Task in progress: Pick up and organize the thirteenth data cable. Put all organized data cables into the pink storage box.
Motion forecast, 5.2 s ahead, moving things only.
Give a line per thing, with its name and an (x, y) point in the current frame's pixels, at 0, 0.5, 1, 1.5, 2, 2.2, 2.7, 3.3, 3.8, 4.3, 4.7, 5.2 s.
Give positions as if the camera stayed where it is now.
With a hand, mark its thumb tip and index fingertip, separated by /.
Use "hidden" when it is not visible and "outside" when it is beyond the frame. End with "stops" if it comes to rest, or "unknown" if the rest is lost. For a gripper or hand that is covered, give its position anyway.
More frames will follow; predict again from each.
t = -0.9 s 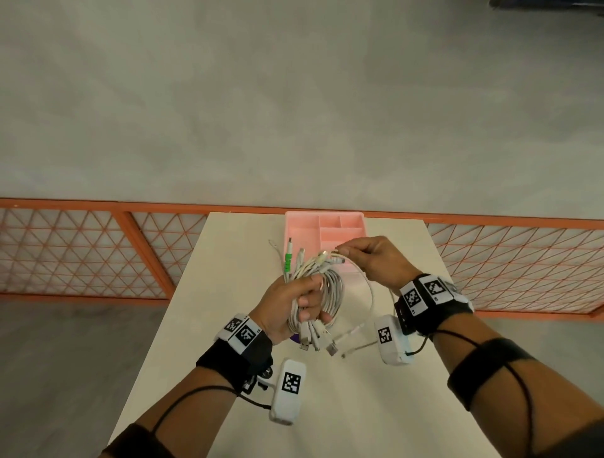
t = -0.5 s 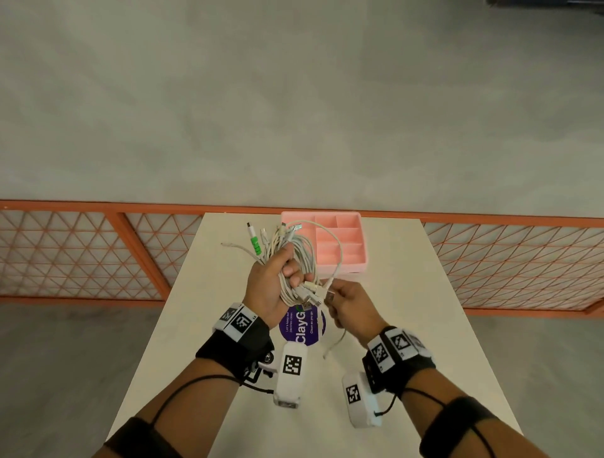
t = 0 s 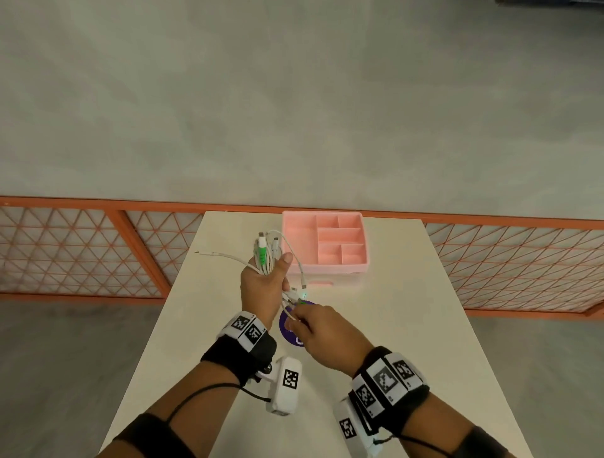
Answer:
bundle of coiled white data cables: (274, 267) (310, 302) (316, 303) (319, 309) (319, 320) (319, 319) (317, 321) (318, 323) (317, 318) (310, 307) (301, 292) (305, 296)
left hand: (288, 255)/(284, 266) (326, 292)/(330, 291) (327, 292)/(328, 293) (325, 302)/(324, 301) (324, 313)/(332, 301) (324, 315)/(328, 307) (316, 319)/(325, 313) (322, 310)/(324, 298) (323, 303)/(321, 293) (310, 286)/(307, 286) (294, 276)/(294, 274) (303, 278)/(301, 278)
right hand: (290, 320)/(296, 334) (310, 280)/(313, 276) (322, 268)/(319, 268) (324, 266)/(331, 286) (309, 278)/(316, 285) (309, 278)/(313, 281) (306, 278)/(304, 286) (306, 282)/(317, 309) (313, 286)/(313, 301) (313, 294)/(316, 291) (317, 294)/(312, 282) (319, 282)/(311, 279)

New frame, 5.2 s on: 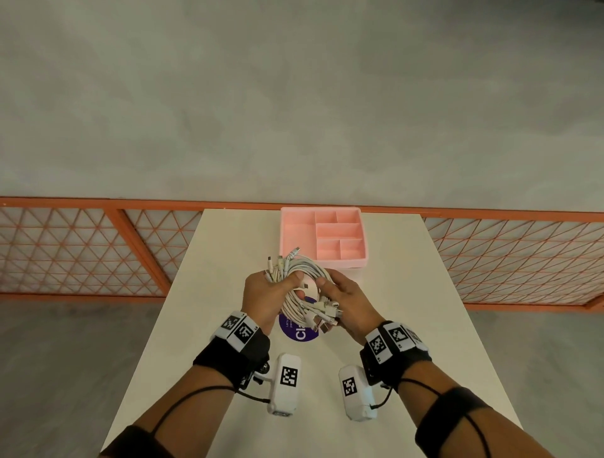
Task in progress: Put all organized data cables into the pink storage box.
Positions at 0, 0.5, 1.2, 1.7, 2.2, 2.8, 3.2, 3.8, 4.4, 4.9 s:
bundle of coiled white data cables: (303, 291) (301, 308) (291, 316) (271, 322) (269, 322) (281, 301) (309, 295) (319, 291) (314, 288) hidden
clear drawer of the pink storage box: (345, 271) (345, 271) (345, 271) (345, 271) (310, 236) (317, 273) (320, 284) (327, 287) stops
left hand: (300, 273)/(299, 273) (293, 284)/(288, 290) (286, 291)/(283, 299) (267, 299)/(262, 314) (265, 301)/(261, 318) (277, 277)/(269, 295) (308, 272)/(298, 290) (308, 270)/(297, 281) (305, 287)/(298, 281) unknown
right hand: (317, 277)/(309, 275) (300, 306)/(301, 293) (300, 309)/(297, 309) (319, 296)/(316, 303) (321, 270)/(317, 277) (323, 306)/(318, 310) (318, 321)/(312, 320) (327, 318)/(316, 315) (311, 310)/(308, 292) unknown

